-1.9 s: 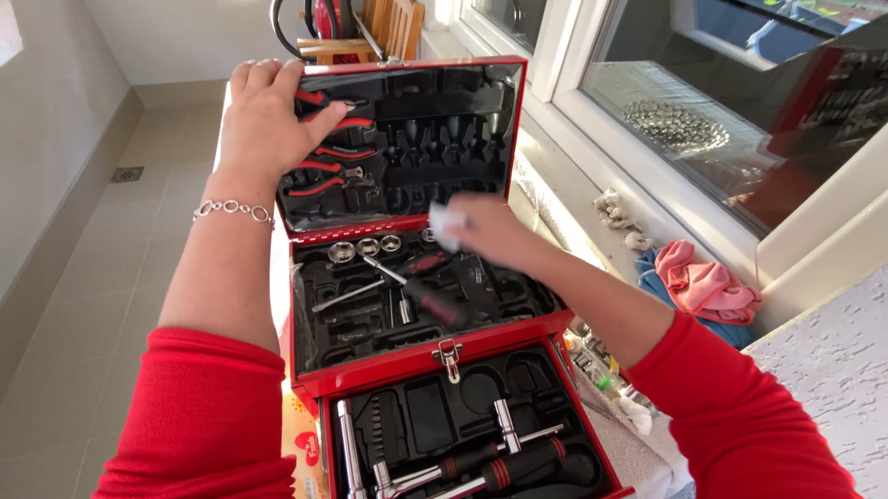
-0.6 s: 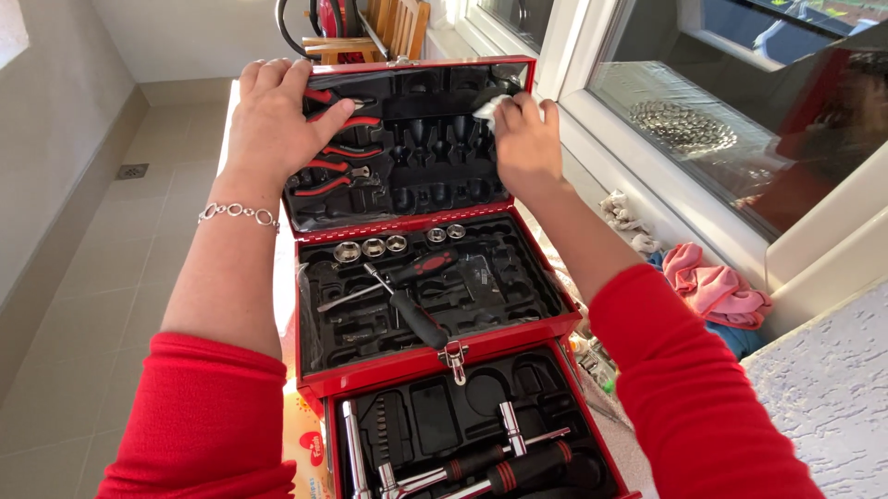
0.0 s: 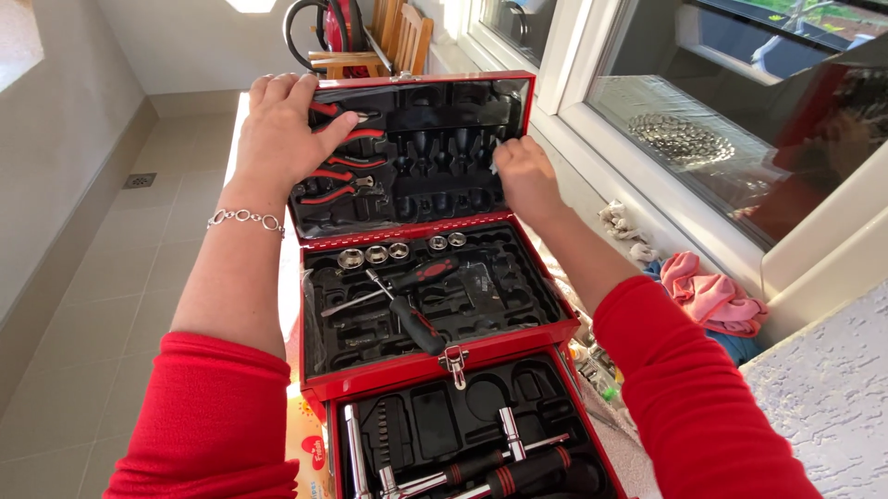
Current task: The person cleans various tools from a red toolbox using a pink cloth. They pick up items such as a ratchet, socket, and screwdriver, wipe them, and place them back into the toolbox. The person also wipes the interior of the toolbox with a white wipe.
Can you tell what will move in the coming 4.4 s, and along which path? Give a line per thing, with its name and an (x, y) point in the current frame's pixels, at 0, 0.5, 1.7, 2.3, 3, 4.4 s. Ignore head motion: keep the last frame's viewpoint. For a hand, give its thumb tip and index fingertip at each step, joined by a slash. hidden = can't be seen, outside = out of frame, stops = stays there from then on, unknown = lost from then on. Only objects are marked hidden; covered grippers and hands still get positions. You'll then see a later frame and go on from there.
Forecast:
white wipe: (495, 157) (499, 162) (474, 184) (469, 151) (456, 161) (421, 151)
right hand: (520, 170)/(506, 165) (503, 170)/(506, 168) (490, 189)/(491, 199) (480, 179)/(465, 162) (479, 176)/(458, 166) (440, 183)/(425, 169)

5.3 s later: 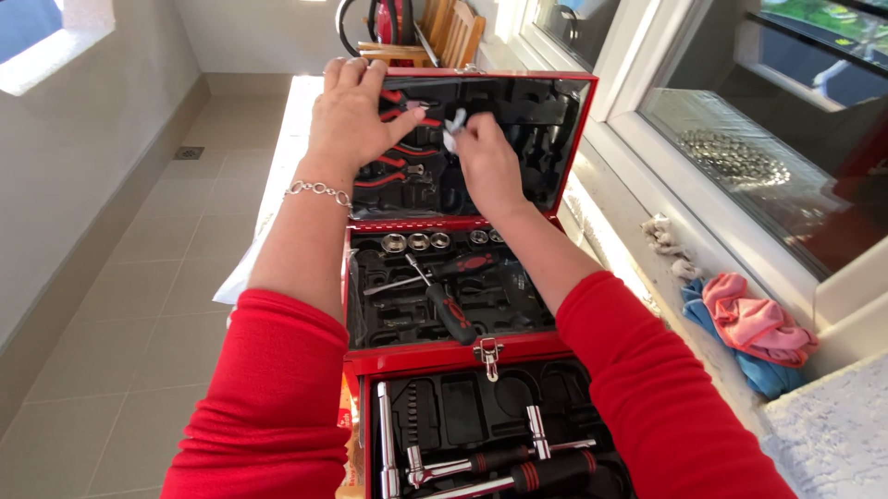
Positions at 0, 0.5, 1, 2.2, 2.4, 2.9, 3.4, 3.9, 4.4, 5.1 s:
white wipe: (454, 132) (453, 156) (452, 183) (464, 165) (464, 165) (464, 164) (464, 164) (453, 153) (503, 181) (536, 177)
right hand: (459, 147)/(461, 138) (461, 165)/(459, 177) (468, 175)/(460, 167) (459, 182)/(458, 184) (450, 167)/(449, 171) (468, 169)/(457, 157) (473, 177)/(475, 173) (457, 187)/(450, 162) (515, 190)/(520, 192) (554, 196)/(544, 194)

